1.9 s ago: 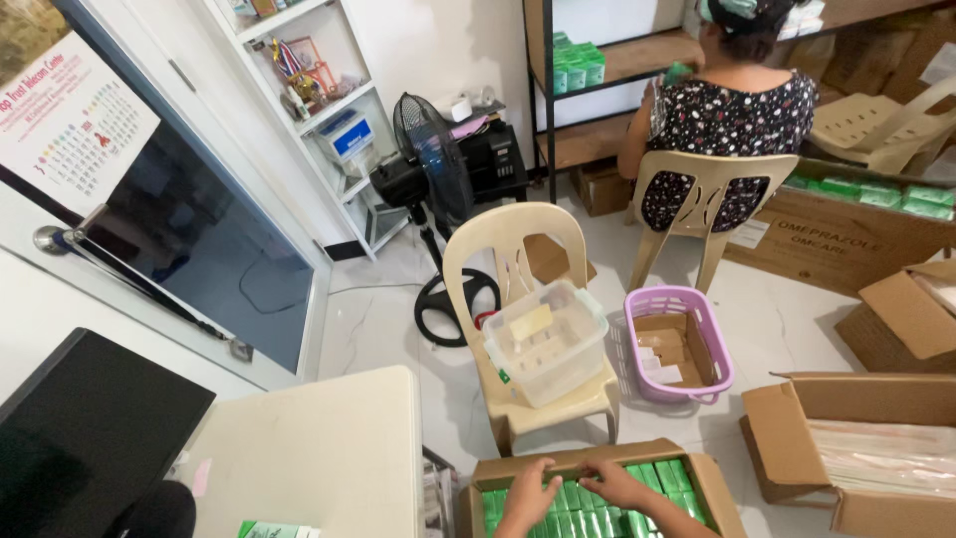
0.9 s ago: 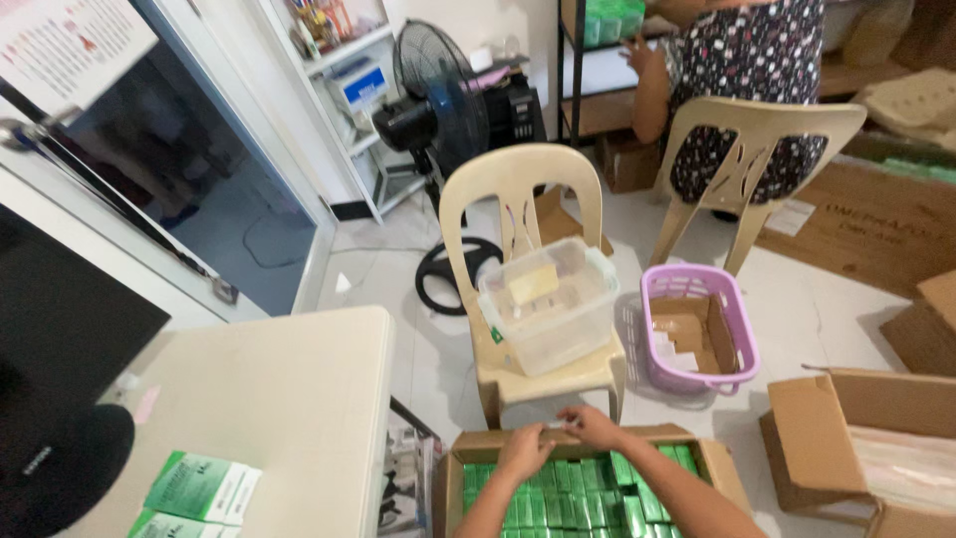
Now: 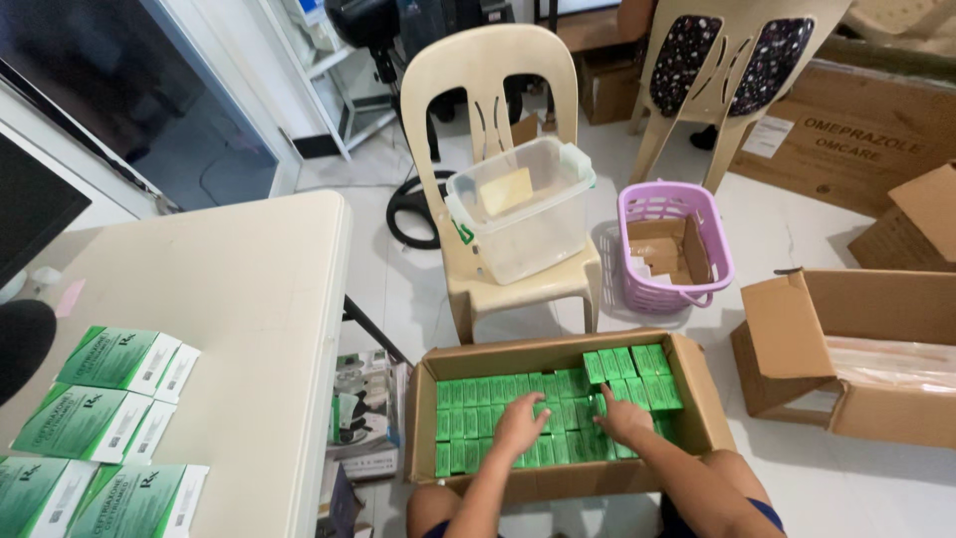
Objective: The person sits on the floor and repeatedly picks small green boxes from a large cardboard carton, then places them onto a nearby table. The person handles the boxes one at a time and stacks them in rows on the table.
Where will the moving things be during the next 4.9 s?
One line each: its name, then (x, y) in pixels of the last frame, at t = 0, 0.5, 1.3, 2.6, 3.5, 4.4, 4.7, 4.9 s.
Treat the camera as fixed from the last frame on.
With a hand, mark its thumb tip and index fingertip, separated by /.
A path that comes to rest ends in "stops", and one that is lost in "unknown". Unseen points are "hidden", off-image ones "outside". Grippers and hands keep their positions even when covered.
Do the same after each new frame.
small green medicine box: (600, 407) (604, 393) (570, 382) (556, 398) (555, 401) (563, 396) (562, 396) (556, 387)
left hand: (548, 412)/(541, 397) (559, 438)/(551, 419) (579, 408)/(555, 360) (565, 420)/(551, 375) (543, 433)/(533, 382) (581, 421)/(555, 370) (579, 410)/(550, 366) (577, 400)/(546, 361)
right hand: (594, 419)/(604, 383) (603, 412)/(611, 389) (578, 402)/(586, 392) (584, 411)/(576, 396) (585, 398)/(587, 395) (580, 397)/(584, 386) (577, 401)/(576, 390) (565, 413)/(561, 380)

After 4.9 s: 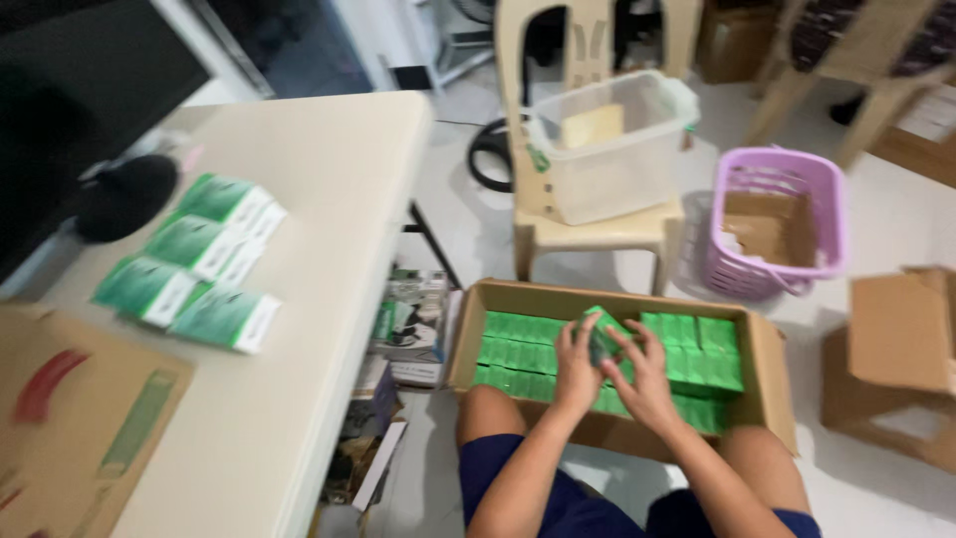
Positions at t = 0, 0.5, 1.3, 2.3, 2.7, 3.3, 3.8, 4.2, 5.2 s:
small green medicine box: (603, 338) (367, 263) (255, 252) (270, 262) stops
small green medicine box: hidden hidden hidden (679, 361) (652, 361) (634, 361) stops
left hand: (622, 356)/(598, 309) (412, 262)/(333, 249) (311, 299)/(269, 280) (622, 376)/(620, 357) (633, 373)/(622, 344) (630, 391)/(632, 337) (620, 397)/(628, 345) (626, 395)/(624, 341) (612, 391)/(615, 338)
right hand: (606, 365)/(611, 330) (426, 307)/(422, 258) (265, 240)/(290, 229) (664, 386)/(681, 360) (657, 379)/(671, 368) (647, 366)/(650, 360) (642, 374)/(646, 355) (659, 362)/(657, 338) (658, 363)/(662, 364)

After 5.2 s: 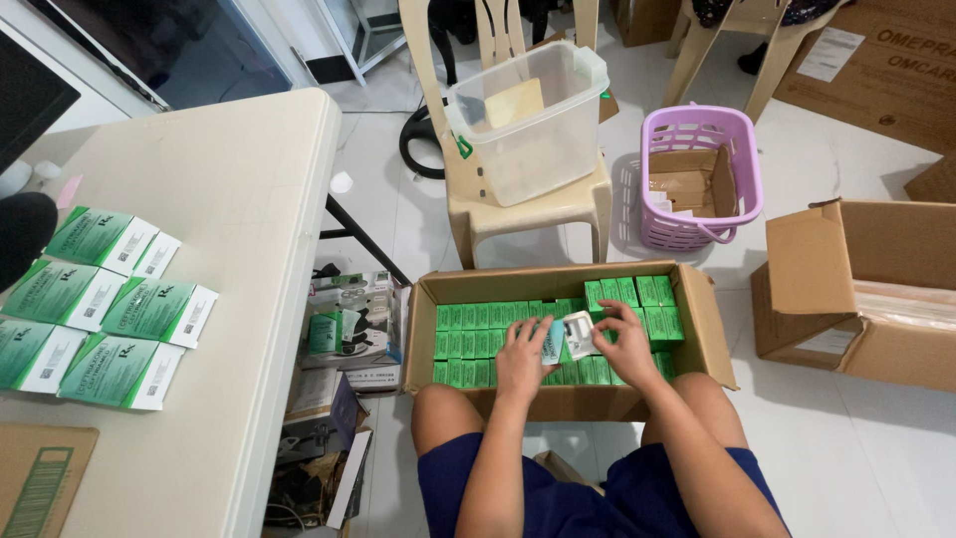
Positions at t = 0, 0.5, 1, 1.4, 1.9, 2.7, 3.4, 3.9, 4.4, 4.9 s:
small green medicine box: (566, 339) (564, 339) (565, 337) (562, 336) (490, 290) (196, 255) (188, 255) stops
small green medicine box: (639, 323) (639, 323) (639, 323) (639, 323) (639, 323) (639, 323) (639, 323) (639, 325) (607, 329) (580, 335)
left hand: (556, 369)/(550, 318) (559, 370)/(550, 316) (574, 368)/(559, 312) (579, 359)/(550, 307) (511, 309)/(457, 276) (263, 350)/(221, 341) (481, 322)/(460, 298) (571, 350)/(561, 334) (581, 352)/(564, 320) (587, 362)/(579, 310)
right hand: (594, 334)/(598, 333) (587, 336)/(590, 332) (584, 331)/(584, 318) (574, 334)/(573, 328) (509, 293)/(526, 257) (242, 235)/(236, 221) (552, 306)/(548, 293) (631, 345)/(638, 317) (608, 336)/(622, 317) (592, 334)/(592, 316)

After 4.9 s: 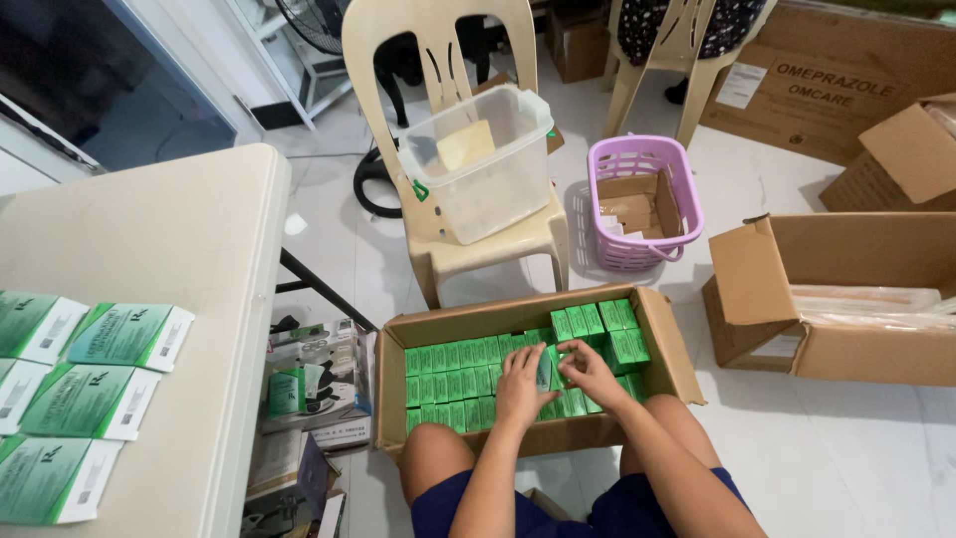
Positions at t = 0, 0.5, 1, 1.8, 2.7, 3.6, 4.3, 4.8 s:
small green medicine box: (547, 369) (541, 385) (545, 376) (541, 359) (537, 374) (534, 374) (487, 359) (294, 312)
left hand: (556, 397)/(543, 345) (547, 419)/(537, 365) (553, 406)/(530, 359) (551, 382)/(521, 342) (536, 406)/(520, 354) (551, 397)/(519, 346) (511, 364)/(459, 342) (270, 398)/(178, 392)
right hand: (558, 367)/(557, 349) (552, 389)/(547, 360) (576, 367)/(561, 349) (556, 368)/(555, 359) (560, 367)/(564, 364) (546, 372)/(550, 362) (512, 395)/(511, 355) (324, 320)/(317, 291)

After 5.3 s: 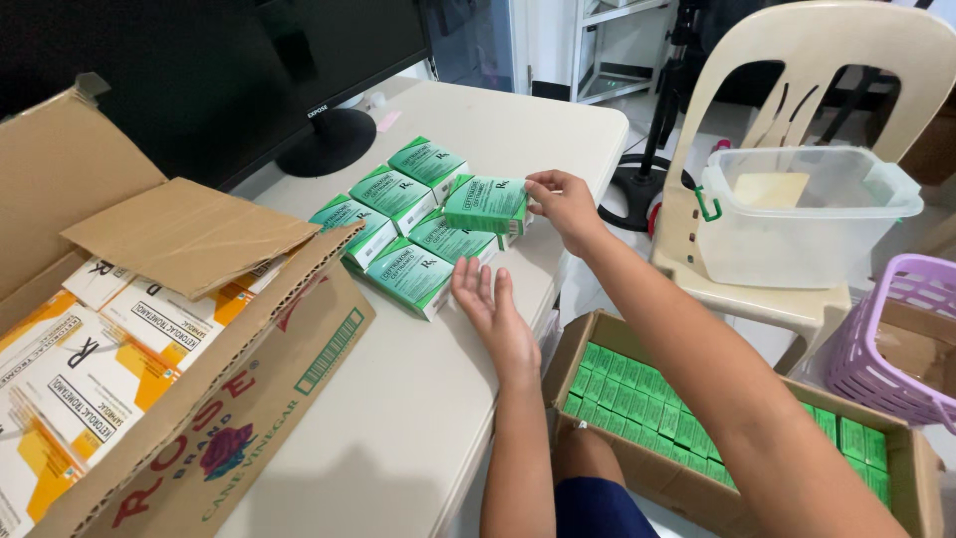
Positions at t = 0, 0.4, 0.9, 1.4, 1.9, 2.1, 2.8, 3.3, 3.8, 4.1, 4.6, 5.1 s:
small green medicine box: (858, 483) (858, 483) (858, 483) (869, 482) (852, 477) (852, 481) (787, 461) (785, 467) (780, 469) (777, 467) (802, 458) (796, 451)
left hand: (502, 275)/(464, 260) (512, 273)/(477, 257) (650, 318)/(631, 294) (770, 464)/(761, 442) (787, 459)/(780, 437) (788, 461)/(780, 440) (787, 492)/(787, 426) (771, 501)/(780, 438) (765, 503)/(780, 442) (762, 498)/(777, 438) (793, 493)/(788, 428) (776, 483)/(796, 428)
right hand: (524, 184)/(523, 179) (499, 226)/(515, 184) (671, 332)/(687, 308) (821, 494)/(858, 474) (825, 489)/(859, 484) (832, 496)/(862, 486) (791, 472)/(808, 453) (794, 467)/(795, 447) (783, 469)/(787, 446) (798, 474)/(793, 445) (838, 460)/(831, 445) (793, 465)/(795, 456)

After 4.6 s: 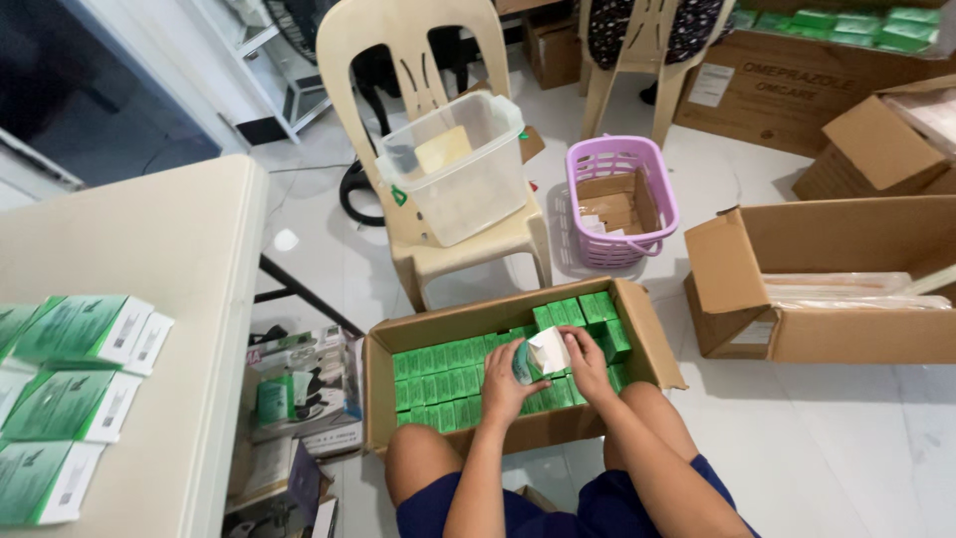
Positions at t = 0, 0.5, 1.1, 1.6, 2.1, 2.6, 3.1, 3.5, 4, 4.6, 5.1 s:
small green medicine box: (538, 357) (530, 357) (524, 358) (527, 355) (526, 355) (441, 345) (146, 357) (33, 394) (56, 405) stops
left hand: (548, 386)/(521, 341) (534, 387)/(521, 339) (520, 386)/(502, 340) (541, 386)/(515, 333) (546, 373)/(517, 329) (451, 358)/(400, 325) (204, 390)/(74, 395) (137, 450)/(31, 448) (166, 438)/(80, 430) (516, 377)/(503, 354) (531, 373)/(521, 354)
right hand: (565, 338)/(557, 330) (540, 364)/(540, 356) (556, 349)/(554, 350) (544, 353)/(545, 333) (538, 352)/(539, 338) (454, 368)/(444, 332) (182, 387)/(173, 303) (81, 397)/(57, 362) (132, 412)/(95, 380) (568, 365)/(575, 338) (599, 354)/(608, 341)

